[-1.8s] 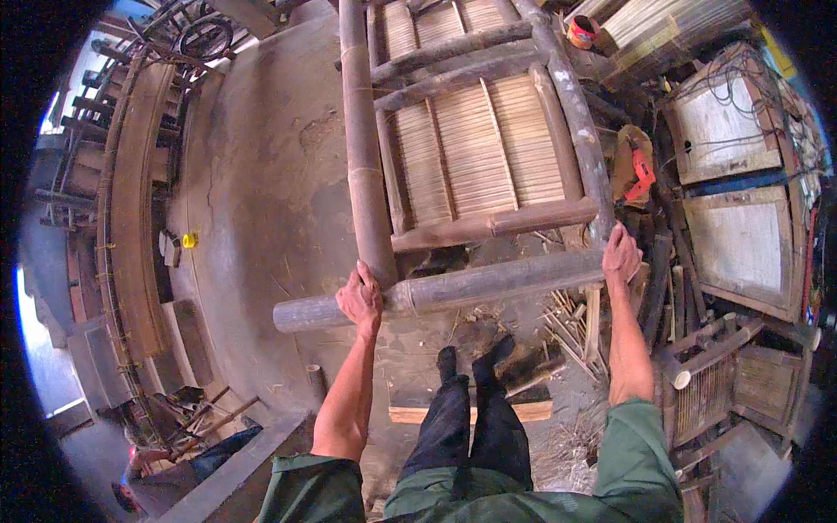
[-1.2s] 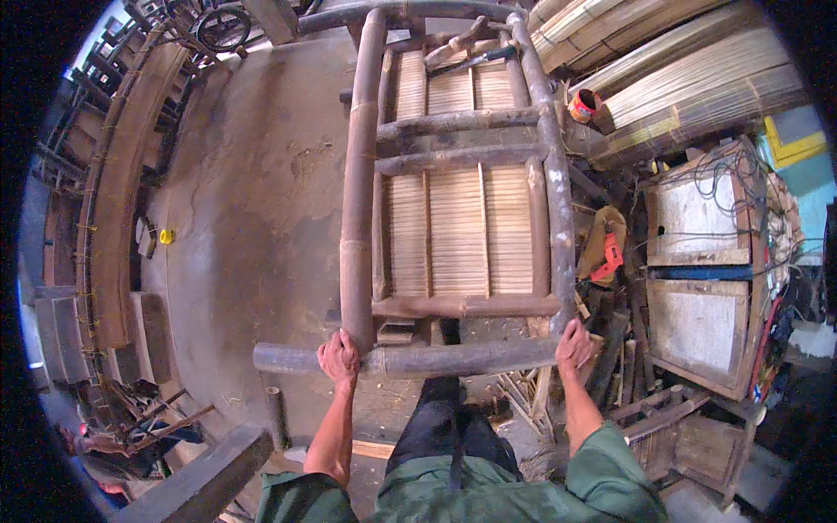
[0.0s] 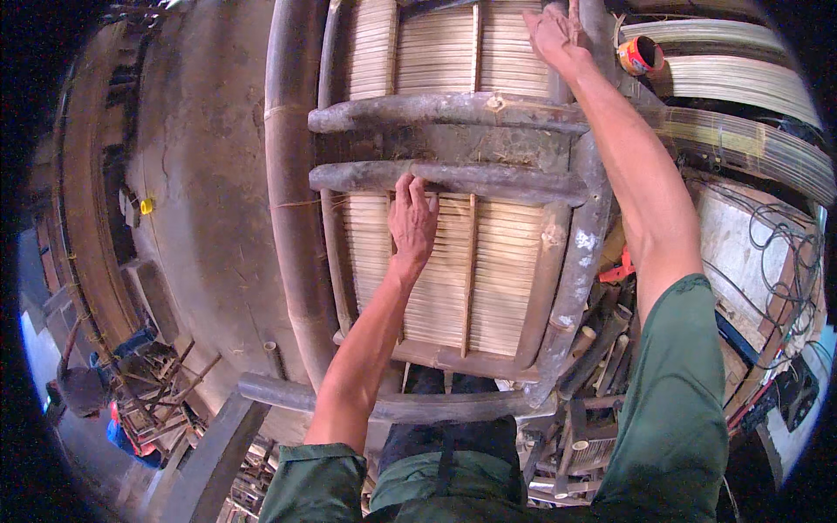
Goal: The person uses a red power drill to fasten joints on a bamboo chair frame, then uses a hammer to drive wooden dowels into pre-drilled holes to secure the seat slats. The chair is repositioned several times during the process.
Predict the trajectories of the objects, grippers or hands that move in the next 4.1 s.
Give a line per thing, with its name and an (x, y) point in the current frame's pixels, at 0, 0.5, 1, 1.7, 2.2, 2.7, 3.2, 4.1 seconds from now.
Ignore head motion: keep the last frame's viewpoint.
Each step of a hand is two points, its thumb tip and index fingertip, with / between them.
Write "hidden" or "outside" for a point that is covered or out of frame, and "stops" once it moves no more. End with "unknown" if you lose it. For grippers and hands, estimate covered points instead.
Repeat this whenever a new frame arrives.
black-handled machete: (451, 4) outside (488, 50) (566, 291) (480, 255) (590, 231) (534, 270) (517, 277)
left hand: (435, 198)/(422, 176) (444, 210)/(436, 203) (452, 239)/(445, 229) (450, 215)/(446, 215) (449, 233)/(442, 244) (379, 207)/(361, 187) (396, 211)/(382, 195) (420, 220)/(417, 226)
right hand: (532, 16)/outside (534, 2)/outside (533, 79)/(550, 62) (562, 349)/(580, 327) (533, 298)/(544, 278) (593, 291)/(611, 279) (538, 325)/(558, 309) (536, 331)/(553, 311)

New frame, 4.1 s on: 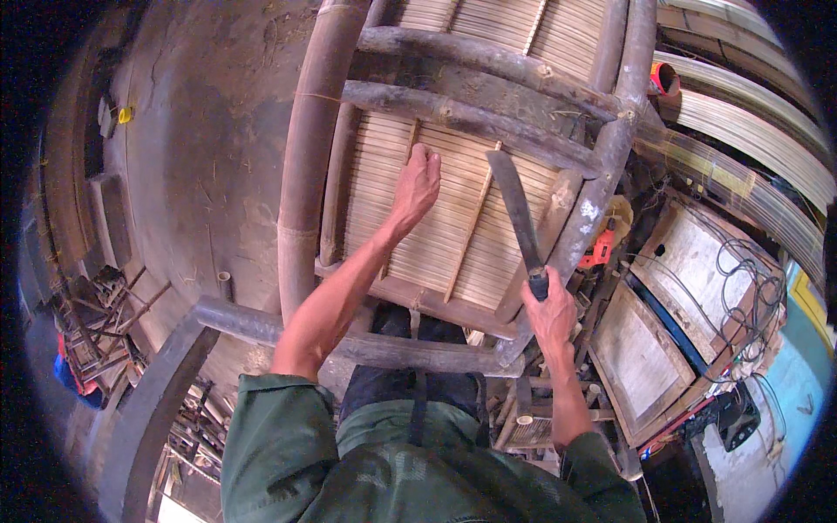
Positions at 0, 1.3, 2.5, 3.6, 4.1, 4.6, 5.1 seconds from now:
black-handled machete: (522, 229) (452, 191) (487, 252) (485, 280) (489, 251) (444, 364) (417, 424)
left hand: (437, 156)/(430, 162) (379, 130)/(370, 137) (410, 332)/(405, 344) (420, 355)/(425, 336) (278, 310)/(265, 294) (272, 298)/(256, 280) (295, 281)/(272, 257)
right hand: (528, 285)/(546, 269) (484, 236)/(495, 216) (469, 291)/(487, 279) (577, 393)/(594, 388) (467, 280)/(500, 261) (417, 368)/(439, 363) (416, 405)/(421, 404)

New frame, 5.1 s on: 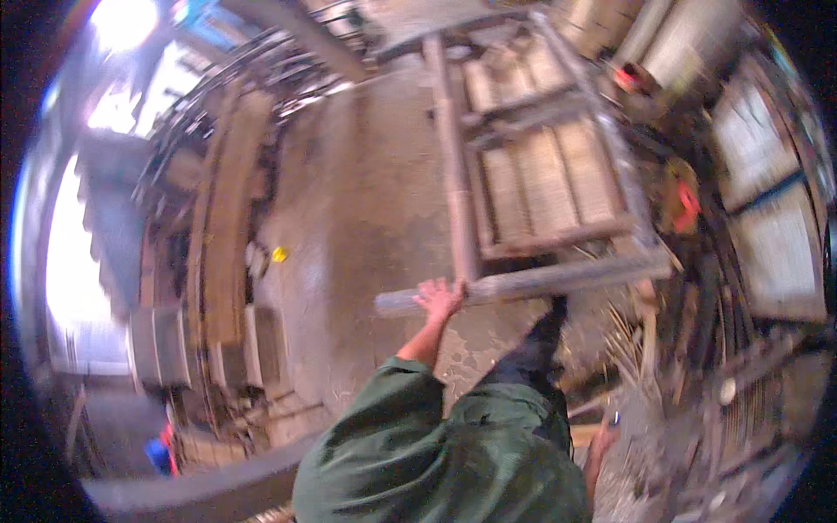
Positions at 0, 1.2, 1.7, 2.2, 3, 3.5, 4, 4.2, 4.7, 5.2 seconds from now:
black-handled machete: (615, 421) (597, 423) (588, 430) (559, 452) (540, 456) (557, 438) (585, 437) (629, 442) (740, 447) (764, 413)
thin bamboo stick: hidden hidden hidden (626, 366) (629, 379) (631, 393) (671, 402) (663, 381) (683, 460) (676, 485)
left hand: (466, 281)/(445, 277) (530, 344)/(524, 345) (562, 366)/(557, 369) (600, 358)/(603, 354) (603, 364)/(604, 361) (625, 388)/(625, 391) (661, 398)/(660, 396) (656, 375)/(660, 371) (707, 429)/(716, 417) (681, 458)/(691, 442)
right hand: (609, 413)/(616, 420) (583, 441)/(586, 448) (557, 449)/(559, 459) (548, 456)/(545, 466) (538, 457)/(535, 466) (538, 449)/(534, 457) (559, 444)/(555, 451) (593, 449)/(593, 454) (698, 455)/(714, 451) (727, 418)/(733, 416)

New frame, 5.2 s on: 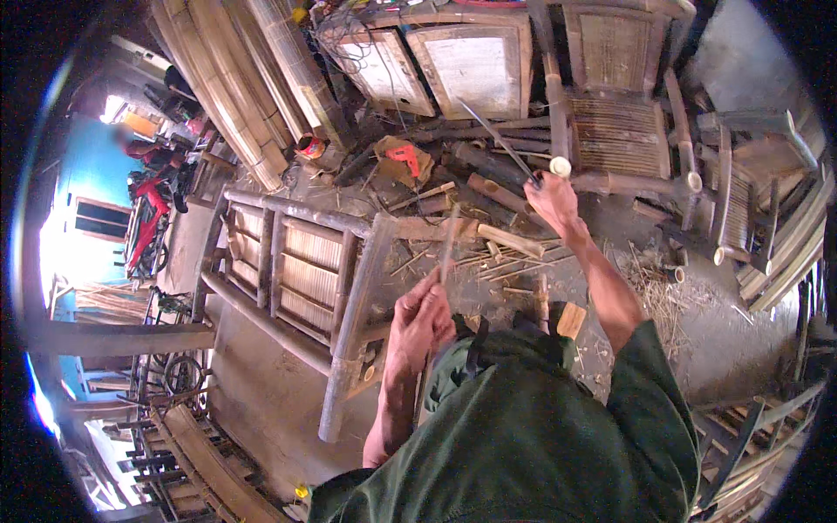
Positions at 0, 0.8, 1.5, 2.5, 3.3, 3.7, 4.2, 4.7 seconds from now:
black-handled machete: (505, 148) (413, 249) (444, 250) (428, 238) (448, 262) (378, 225) (314, 194) (338, 227)
thin bamboo stick: (437, 301) (436, 299) (441, 362) (328, 285) (317, 233) (351, 228) (366, 222) (372, 219)
left hand: (436, 285)/(444, 265) (439, 274)/(443, 258) (451, 306)/(463, 290) (339, 287)/(350, 282) (334, 229)/(333, 228) (358, 225)/(361, 225) (369, 203)/(376, 214) (372, 199)/(380, 212)
right hand: (517, 194)/(523, 185) (468, 261)/(477, 244) (491, 251)/(489, 239) (439, 280)/(447, 275) (436, 301)/(451, 291) (375, 277)/(386, 257) (322, 215)/(324, 208) (338, 238)/(339, 227)

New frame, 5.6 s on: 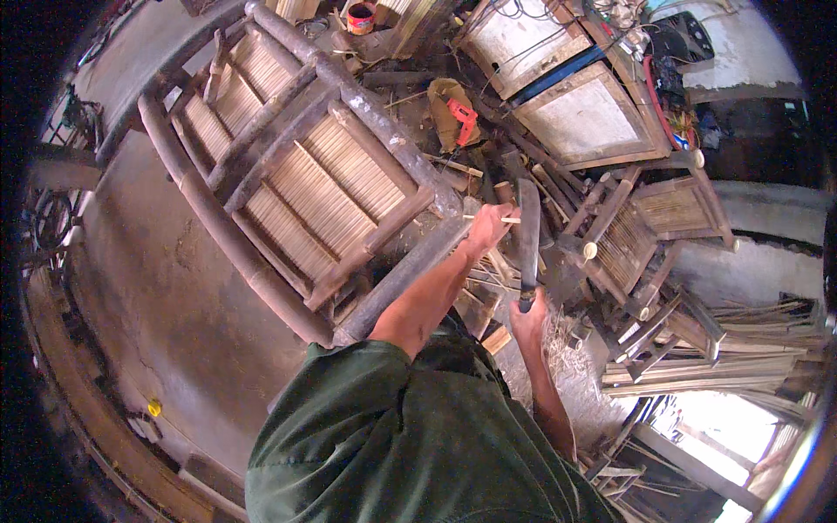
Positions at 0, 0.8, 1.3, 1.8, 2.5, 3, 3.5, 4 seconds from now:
black-handled machete: (528, 248) (550, 244) (529, 247) (562, 232) (524, 250) (530, 226) (587, 249) (599, 323)
left hand: (518, 210)/(504, 221) (519, 213)/(507, 218) (514, 218)/(512, 217) (509, 215)/(501, 214) (503, 206)/(508, 216) (496, 203)/(497, 198) (500, 208)/(498, 208) (503, 214)/(496, 212)
right hand: (537, 290)/(548, 284) (548, 284)/(557, 278) (522, 300)/(536, 292) (539, 288)/(553, 278) (528, 291)/(538, 287) (521, 279)/(534, 275) (524, 283)/(541, 278) (536, 291)/(551, 281)

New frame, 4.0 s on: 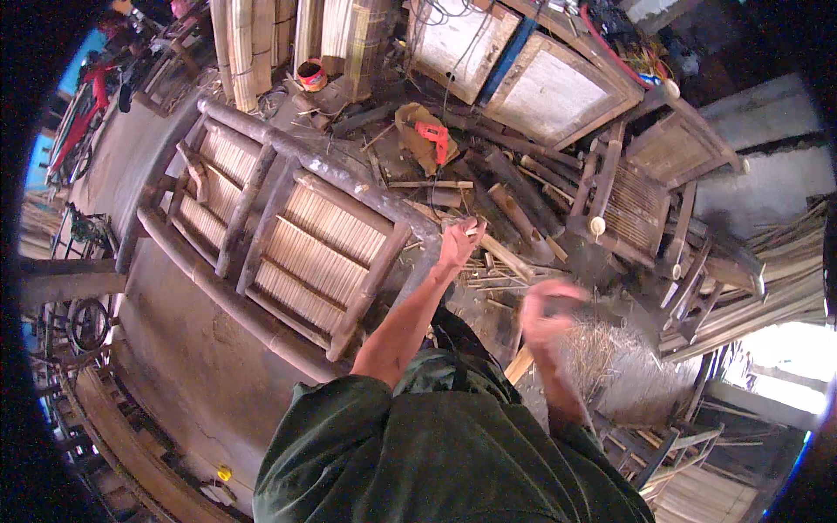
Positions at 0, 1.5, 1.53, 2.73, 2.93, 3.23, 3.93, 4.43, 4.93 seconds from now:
black-handled machete: (595, 310) (460, 226) (455, 228) (433, 239) (435, 241) (475, 263) (421, 252) (446, 264) (493, 247)
thin bamboo stick: (467, 233) (431, 245) (432, 246) (409, 262) (407, 262) (414, 269) (435, 288) (401, 283) (475, 311)
left hand: (477, 225)/(471, 224) (445, 238)/(445, 239) (444, 238)/(444, 240) (389, 264)/(398, 271) (385, 260)/(394, 274) (470, 276)/(475, 268) (430, 298)/(433, 297) (351, 285)/(369, 293) (451, 341)/(454, 339)
right hand: (517, 296)/(532, 280) (467, 249)/(458, 258) (463, 249)/(454, 260) (440, 254)/(438, 261) (441, 261)/(435, 264) (462, 277)/(472, 269) (422, 288)/(427, 265) (439, 283)/(452, 261) (490, 283)/(501, 249)

